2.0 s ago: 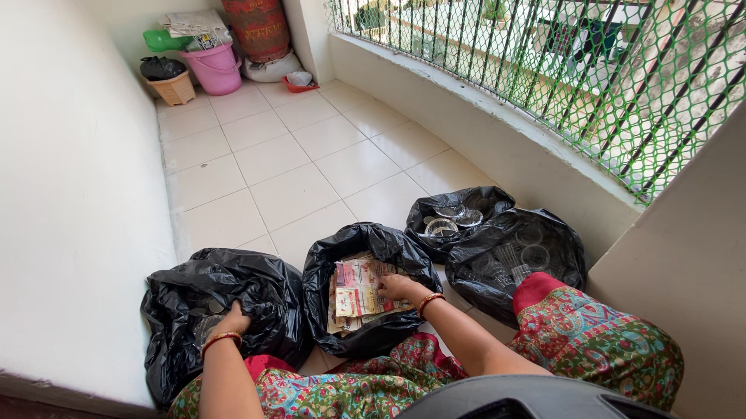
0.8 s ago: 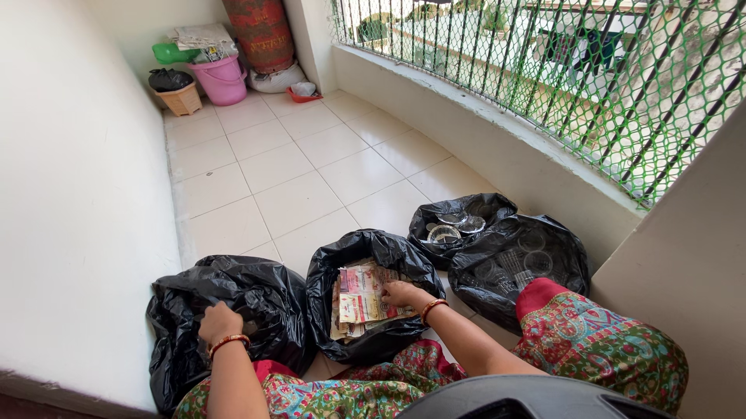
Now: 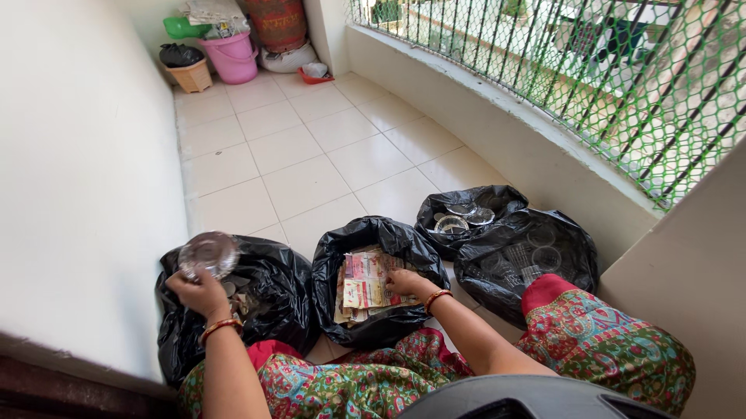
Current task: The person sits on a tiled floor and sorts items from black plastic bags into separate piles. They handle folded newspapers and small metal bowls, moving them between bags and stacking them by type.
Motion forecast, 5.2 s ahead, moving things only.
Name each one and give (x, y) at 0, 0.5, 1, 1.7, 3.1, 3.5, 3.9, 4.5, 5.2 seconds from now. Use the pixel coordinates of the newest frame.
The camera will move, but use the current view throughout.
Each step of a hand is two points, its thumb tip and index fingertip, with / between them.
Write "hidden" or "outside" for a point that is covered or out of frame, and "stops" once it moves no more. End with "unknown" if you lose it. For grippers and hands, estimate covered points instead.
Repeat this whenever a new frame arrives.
silver foil bowl: (209, 255) (303, 269) (339, 279) (349, 267) (342, 253) (372, 228) (442, 204) (476, 210) (472, 219)
silver foil bowl: hidden hidden hidden (344, 278) (331, 271) (335, 266) (344, 269) (347, 275) (348, 276)
left hand: (196, 266)/(186, 272) (290, 264)/(282, 262) (328, 266)/(328, 265) (330, 261)/(352, 259) (329, 265)/(324, 250) (327, 260)/(325, 246) (337, 261)/(336, 251) (342, 266)/(341, 258) (346, 269)/(342, 259)
right hand: (385, 287)/(387, 282) (356, 265)/(356, 259) (350, 268)/(356, 265) (348, 264)/(351, 246) (352, 250)/(349, 255) (390, 221)/(386, 221) (433, 215)/(434, 211) (454, 225)/(459, 213) (453, 256)/(461, 237)

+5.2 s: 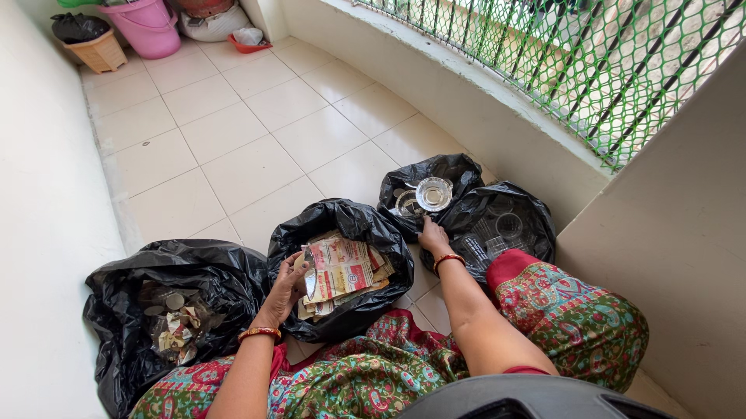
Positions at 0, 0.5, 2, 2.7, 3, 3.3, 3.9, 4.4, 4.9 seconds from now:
silver foil bowl: (434, 193) (430, 184) (424, 208) (424, 208) (424, 208) (424, 208) hidden hidden hidden
silver foil bowl: (309, 271) (310, 272) (322, 278) (332, 314) (334, 313) (332, 314) (397, 188) (396, 213) (399, 215)
small black plastic bag of foil bowls: (428, 192) (426, 183) (419, 208) stops
left hand: (305, 265)/(301, 253) (307, 265)/(302, 254) (278, 257)/(302, 254) (306, 274)/(309, 272) (307, 274)/(310, 272) (306, 274)/(310, 272) (309, 275)/(312, 273) (309, 277)/(312, 275) (309, 283)/(311, 277)
right hand: (417, 233)/(424, 212) (420, 186)/(422, 184) (311, 254)/(313, 249) (333, 304)/(318, 289) (335, 298)/(321, 283) (339, 303)/(328, 288) (410, 187)/(416, 176) (403, 212)/(411, 196) (410, 170)/(411, 175)

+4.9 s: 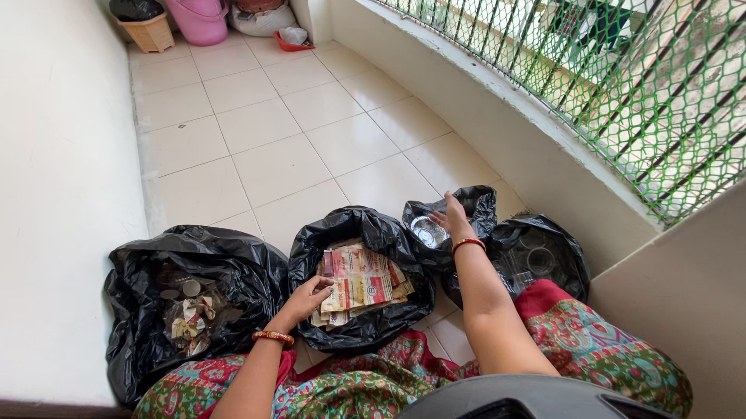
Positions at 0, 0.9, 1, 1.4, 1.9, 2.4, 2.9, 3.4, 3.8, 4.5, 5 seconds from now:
small black plastic bag of foil bowls: (450, 225) (450, 228) (450, 228) (453, 224) (460, 201) (460, 209) (461, 206) (448, 208) (433, 201) (470, 167) (480, 192)
left hand: (330, 289)/(332, 283) (332, 295)/(331, 289) (333, 296)/(331, 290) (330, 298)/(328, 292) (329, 295)/(327, 290) (332, 296)/(329, 289) (411, 245)/(413, 228) (419, 183)/(416, 175) (394, 187)/(394, 172) (420, 157)/(407, 130) (460, 174)/(466, 163)
right hand: (446, 189)/(446, 193) (452, 170)/(448, 172) (448, 170)/(446, 169) (442, 189)/(434, 197) (468, 152)/(470, 144) (493, 177)/(495, 173) (460, 175)/(458, 175) (498, 184)/(509, 181) (471, 201)/(470, 202) (545, 162)/(546, 142) (503, 190)/(507, 185)

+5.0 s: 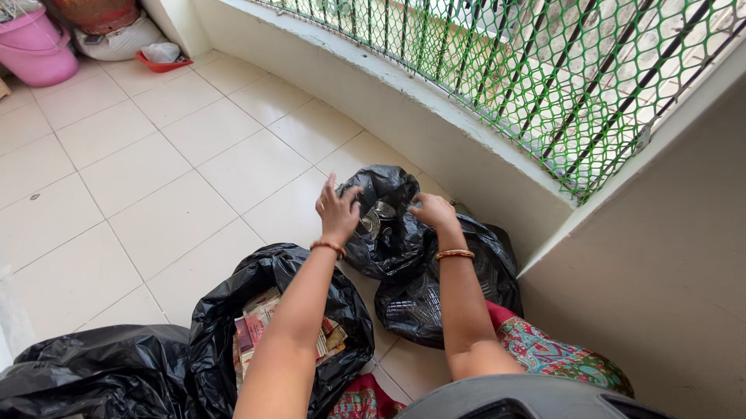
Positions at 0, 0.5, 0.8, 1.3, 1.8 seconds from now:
small black plastic bag of foil bowls: (381, 221) (372, 219) (376, 193) (379, 215) (378, 223)
left hand: (356, 204)/(359, 190) (343, 237)/(332, 209) (331, 224)/(322, 190) (337, 248)/(336, 227) (289, 324)/(293, 305)
right hand: (408, 210)/(412, 200) (398, 219)/(409, 204) (427, 197)/(443, 185) (409, 209)/(418, 200) (372, 260)/(372, 232)

